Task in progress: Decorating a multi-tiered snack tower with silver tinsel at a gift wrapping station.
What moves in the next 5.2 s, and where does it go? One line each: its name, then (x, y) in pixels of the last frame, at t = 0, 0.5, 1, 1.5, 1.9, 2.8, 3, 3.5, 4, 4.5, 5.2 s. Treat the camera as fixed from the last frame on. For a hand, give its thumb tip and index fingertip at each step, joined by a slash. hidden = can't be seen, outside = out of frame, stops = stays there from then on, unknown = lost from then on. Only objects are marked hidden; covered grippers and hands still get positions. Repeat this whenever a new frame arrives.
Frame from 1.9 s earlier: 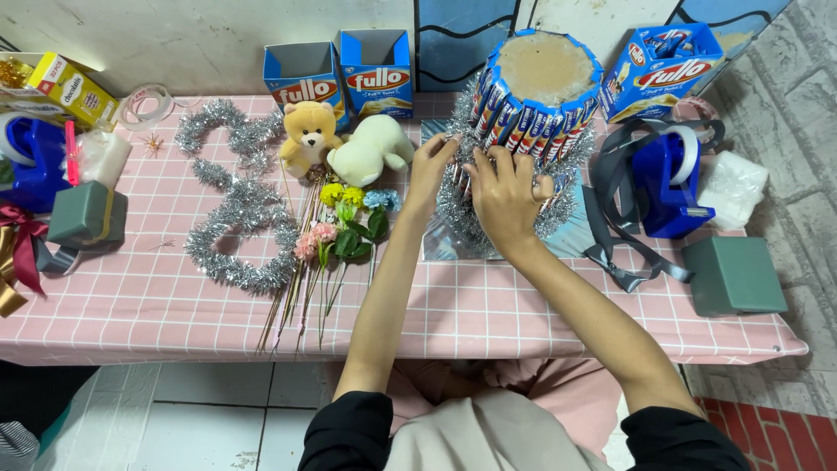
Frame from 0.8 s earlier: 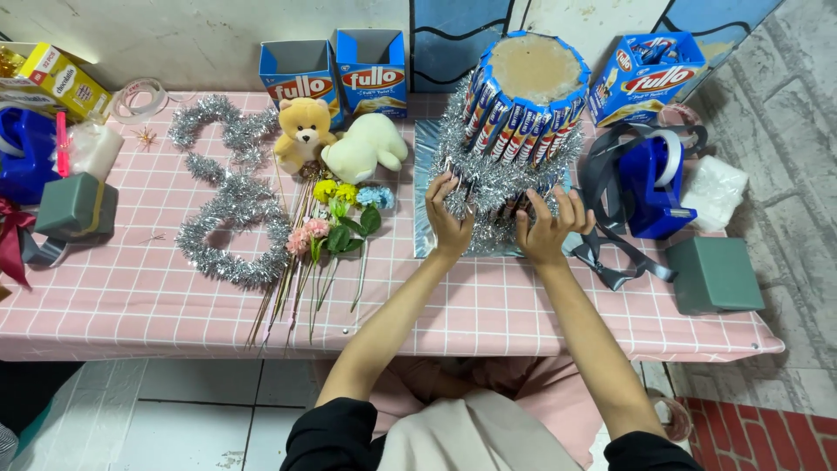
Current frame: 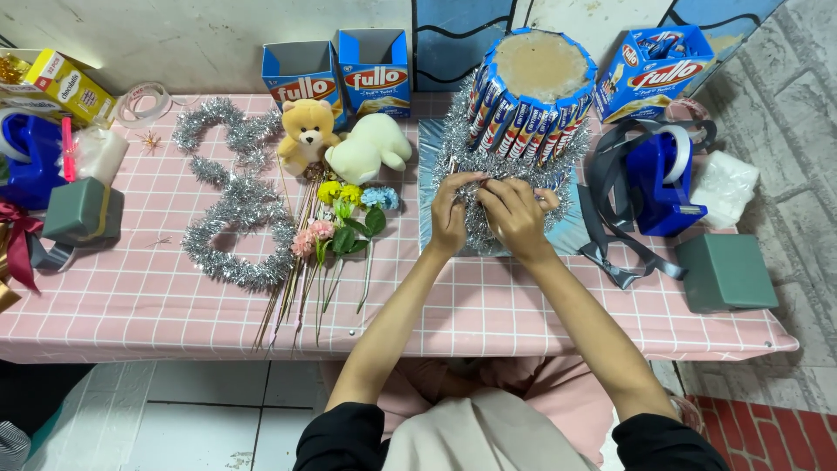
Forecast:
left hand: (459, 197)/(480, 177) (472, 184)/(478, 184) (460, 165)/(465, 152) (478, 144)/(471, 142) (472, 157)/(460, 143) (471, 152)/(458, 147) (467, 152)/(451, 138) (458, 145)/(462, 140) (497, 208)/(489, 166) (494, 204)/(487, 167) (305, 198)/(299, 200)
right hand: (487, 191)/(477, 193) (497, 171)/(506, 158) (527, 181)/(518, 181) (520, 190)/(511, 188) (519, 189)/(511, 189) (518, 184)/(515, 184) (528, 177)/(526, 178) (533, 192)/(532, 177) (504, 211)/(518, 175) (517, 211)/(528, 180) (521, 206)/(538, 194)

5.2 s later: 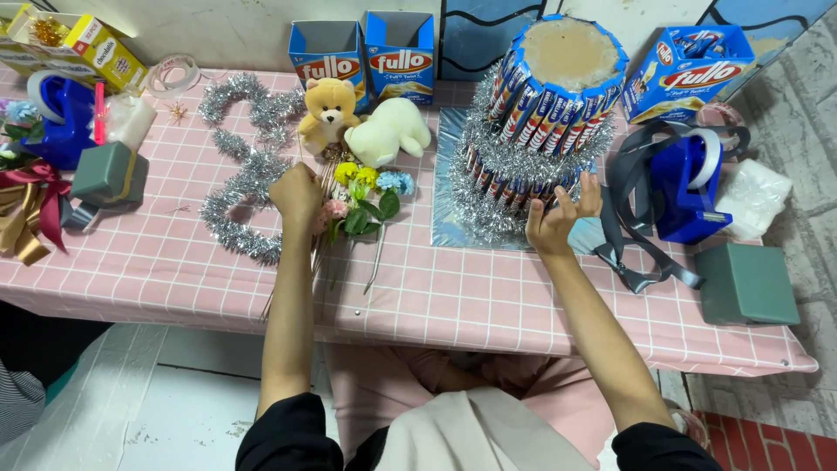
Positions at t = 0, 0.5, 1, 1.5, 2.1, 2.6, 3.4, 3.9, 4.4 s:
gold wire card holder stick: hidden (301, 200) (303, 202) (273, 114) (462, 148) (509, 142) (620, 102) (616, 103) (642, 155)
left hand: (321, 179)/(315, 181) (316, 186)/(313, 189) (300, 179)/(304, 177) (279, 97)/(273, 95) (467, 95)/(458, 88) (519, 96)/(518, 82) (532, 56)/(517, 24) (533, 57)/(518, 25) (458, 166)/(458, 152)
right hand: (535, 201)/(554, 189) (539, 189)/(557, 184) (540, 189)/(557, 184) (524, 202)/(541, 197) (460, 267)/(455, 292) (502, 267)/(496, 255) (634, 62)/(629, 84) (635, 71)/(630, 97) (667, 148)/(651, 150)

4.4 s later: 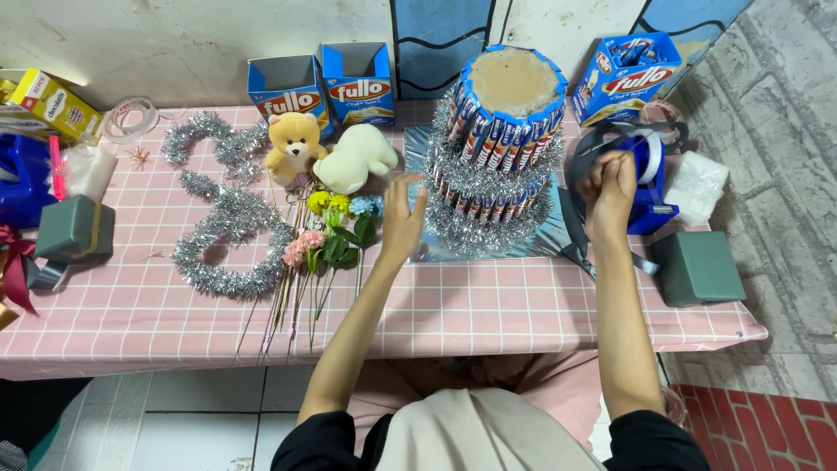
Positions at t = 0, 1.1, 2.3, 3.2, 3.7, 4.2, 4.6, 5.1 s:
gold wire card holder stick: (592, 164) hidden (610, 64) outside outside outside outside outside
left hand: (424, 189)/(423, 174) (419, 232)/(410, 206) stops
right hand: (614, 155)/(600, 158) (564, 229)/(555, 229) (631, 54)/(605, 76) outside/(522, 12) outside/(521, 13) outside/(511, 18) outside/(499, 38) outside/(510, 14)

